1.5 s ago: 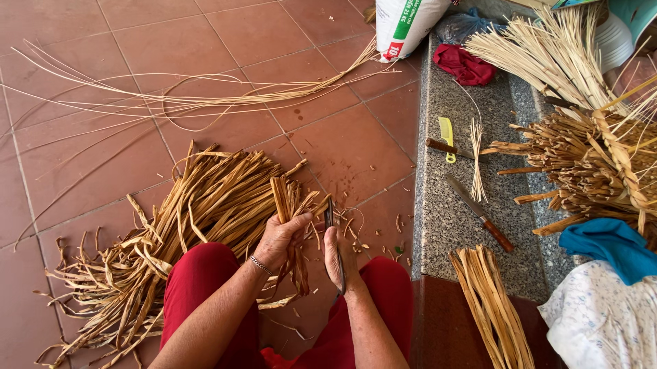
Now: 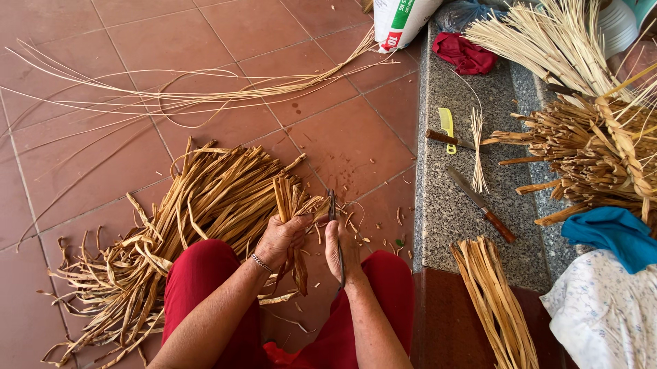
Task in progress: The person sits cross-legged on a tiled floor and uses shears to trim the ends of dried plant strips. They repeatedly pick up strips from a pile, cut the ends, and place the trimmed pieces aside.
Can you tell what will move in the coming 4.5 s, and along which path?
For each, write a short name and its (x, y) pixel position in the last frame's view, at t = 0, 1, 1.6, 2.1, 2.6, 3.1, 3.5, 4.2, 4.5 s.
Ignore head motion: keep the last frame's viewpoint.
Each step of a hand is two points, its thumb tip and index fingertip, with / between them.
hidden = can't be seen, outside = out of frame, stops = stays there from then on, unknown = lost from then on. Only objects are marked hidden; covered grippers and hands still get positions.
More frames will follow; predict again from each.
black metal shears: (335, 228) (337, 229) (338, 232) (338, 231) (340, 228) (337, 229) (338, 228) (351, 230) (353, 229)
bunch of dried tan plant strips: (289, 225) (302, 223) (301, 224) (303, 224) (301, 222) (301, 225) (305, 228) (315, 222) (313, 238)
left hand: (308, 217)/(304, 223) (315, 213)/(317, 214) (318, 221)/(321, 223) (319, 223)/(324, 223) (313, 211)/(311, 205) (317, 215)/(315, 201) (322, 223)/(321, 207) (327, 236)/(322, 193) (327, 246)/(336, 208)

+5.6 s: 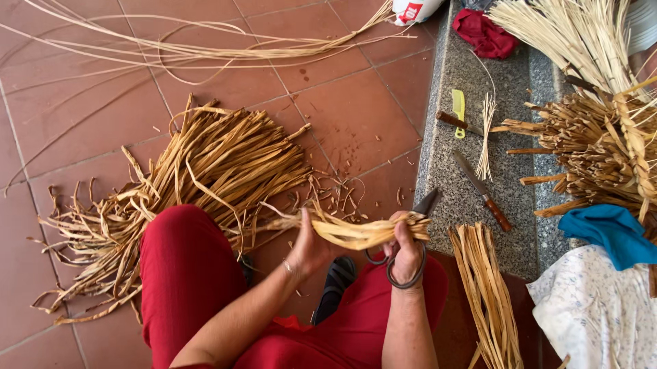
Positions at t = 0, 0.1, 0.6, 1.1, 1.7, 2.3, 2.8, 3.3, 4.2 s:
black metal shears: (409, 236) (408, 239) (371, 255) (335, 274) (364, 206) (355, 210) (384, 211) (389, 215) (363, 213)
bunch of dried tan plant strips: (354, 234) (345, 240) (312, 184) (302, 144) (311, 184) (301, 195) (297, 181) (300, 191) (298, 178)
left hand: (311, 209)/(343, 216) (305, 190)/(320, 193) (288, 85)/(293, 93) (333, 113)/(336, 102) (329, 186)/(335, 163) (323, 196)/(337, 174) (313, 181)/(317, 169) (317, 194)/(320, 181) (312, 179)/(318, 182)
right hand: (403, 223)/(395, 222) (398, 238)/(391, 232) (353, 272)/(357, 265) (329, 294)/(316, 254) (364, 208)/(352, 189) (350, 208)/(348, 194) (396, 207)/(379, 190) (403, 208)/(380, 194) (365, 212)/(351, 198)

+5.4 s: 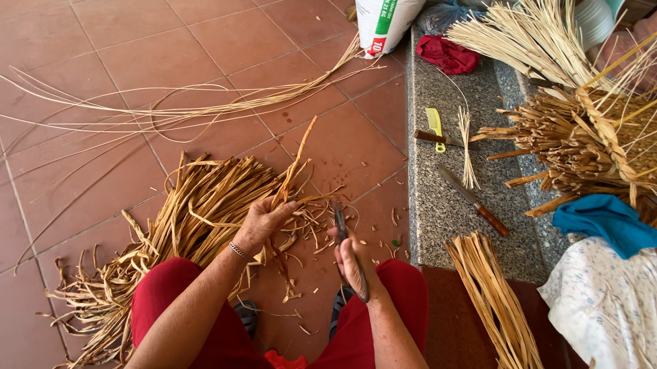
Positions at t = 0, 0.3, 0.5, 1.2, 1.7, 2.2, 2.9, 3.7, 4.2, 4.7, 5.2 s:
black metal shears: (345, 242) (331, 245) (328, 244) (329, 244) (332, 243) (336, 244) (339, 238) (350, 235) (359, 236) (339, 234) (380, 223)
bunch of dried tan plant strips: (273, 211) (271, 213) (277, 216) (284, 220) (286, 221) (264, 210) (266, 214) (264, 214) (263, 211) (319, 220) (352, 221)
left hand: (294, 205)/(292, 211) (290, 201)/(293, 208) (298, 210)/(296, 216) (301, 214)/(294, 225) (302, 218)/(296, 229) (273, 191)/(280, 202) (274, 202)/(282, 214) (270, 206)/(275, 220) (266, 193)/(273, 205) (316, 223)/(327, 205) (296, 205)/(301, 187)
right hand: (348, 240)/(330, 234) (328, 238)/(319, 234) (330, 237)/(313, 238) (335, 234)/(314, 235) (340, 233)/(317, 239) (345, 234)/(324, 236) (359, 224)/(325, 225) (374, 224)/(338, 222) (365, 224)/(346, 223) (323, 230)/(322, 225) (366, 208)/(366, 214)

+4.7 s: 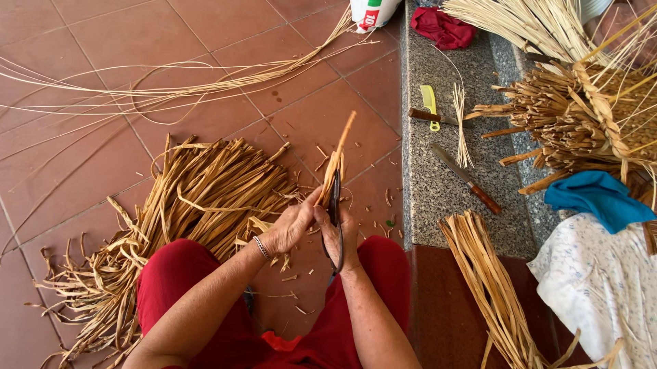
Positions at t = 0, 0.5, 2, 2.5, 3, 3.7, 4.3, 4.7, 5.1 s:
black metal shears: (335, 213) (376, 201) hidden hidden (430, 248) (358, 205) (340, 199) (333, 195) (312, 192)
bunch of dried tan plant strips: (313, 200) (347, 200) hidden hidden hidden hidden hidden hidden hidden
bunch of dried tan plant strips: hidden hidden hidden hidden hidden hidden hidden (203, 212) (239, 196)
left hand: (311, 203)/(321, 185) (289, 185)/(294, 167) (289, 166)/(296, 164) (235, 205)/(236, 195) (201, 223)/(194, 230) (170, 198)/(163, 196) (223, 277)/(202, 272) (218, 198)/(203, 202) (258, 182)/(261, 178)
right hand: (318, 210)/(317, 205) (362, 187)/(362, 193) outside unknown

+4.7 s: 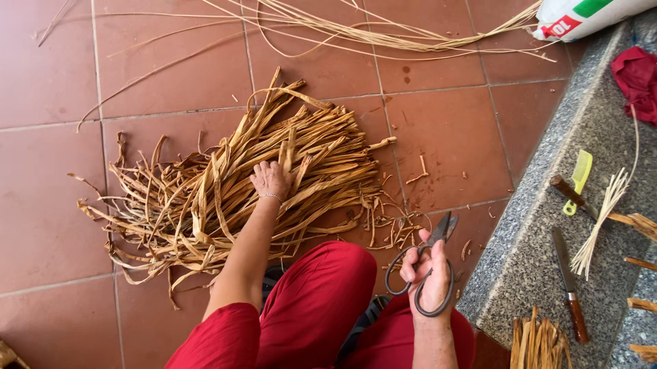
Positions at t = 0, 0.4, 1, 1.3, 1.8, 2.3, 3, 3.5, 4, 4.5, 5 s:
black metal shears: (430, 256) (411, 244) (429, 263) (414, 264) (407, 260) (412, 262) (410, 263) (412, 259) (429, 264) (426, 258) (382, 241)
bunch of dried tan plant strips: (275, 176) (328, 199) (360, 234) (365, 230) (364, 234) (367, 237) (365, 238) (360, 238) (283, 168) (273, 202) (312, 205)
left hand: (296, 170)/(279, 165) (355, 195)/(359, 190) (382, 234)/(384, 238) (396, 235)/(395, 230) (397, 239)/(395, 240) (397, 242)/(393, 244) (392, 235)/(398, 240) (388, 236)/(389, 240) (313, 153)/(305, 160) (283, 203)/(277, 199) (341, 196)/(342, 196)
right hand: (443, 244)/(422, 233) (421, 243)/(408, 220) (431, 266)/(420, 237) (416, 269)/(411, 235) (409, 267)/(404, 238) (422, 266)/(402, 245) (411, 271)/(409, 235) (418, 264)/(403, 243) (446, 262)/(418, 241) (438, 256)/(414, 238) (385, 240)/(369, 224)

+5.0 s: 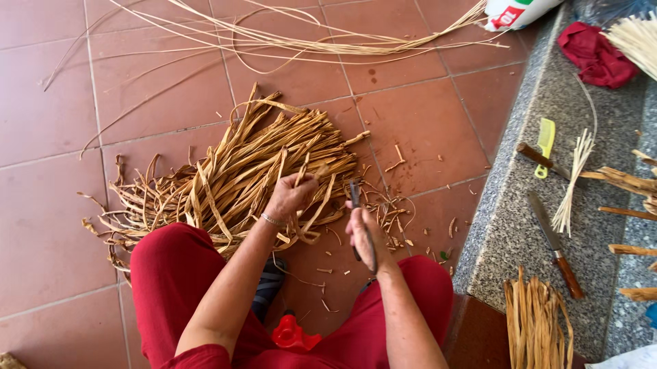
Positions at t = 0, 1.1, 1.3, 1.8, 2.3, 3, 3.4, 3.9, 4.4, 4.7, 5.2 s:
black metal shears: (360, 217) (347, 224) (347, 223) (347, 224) (396, 226) (413, 248) (394, 238) (384, 233) (370, 235) stops
bunch of dried tan plant strips: (292, 193) (309, 211) (309, 210) (310, 212) (274, 195) (316, 211) (327, 206) (340, 216) stops
left hand: (318, 181)/(319, 182) (333, 201)/(335, 201) (333, 200)/(334, 201) (334, 204)/(336, 206) (293, 174)/(291, 182) (330, 211)/(320, 205) (344, 198)/(348, 194) (353, 219)/(360, 213) (358, 210)/(361, 207) (356, 205)/(357, 207) (358, 209)/(359, 214)
right hand: (360, 212)/(348, 206) (342, 219)/(341, 215) (342, 220)/(340, 215) (345, 219)/(339, 226) (415, 216)/(385, 209) (437, 241)/(402, 229) (403, 229)/(382, 223) (383, 231)/(380, 212) (372, 235)/(362, 220) (370, 231)/(355, 236) (371, 236)/(357, 233)

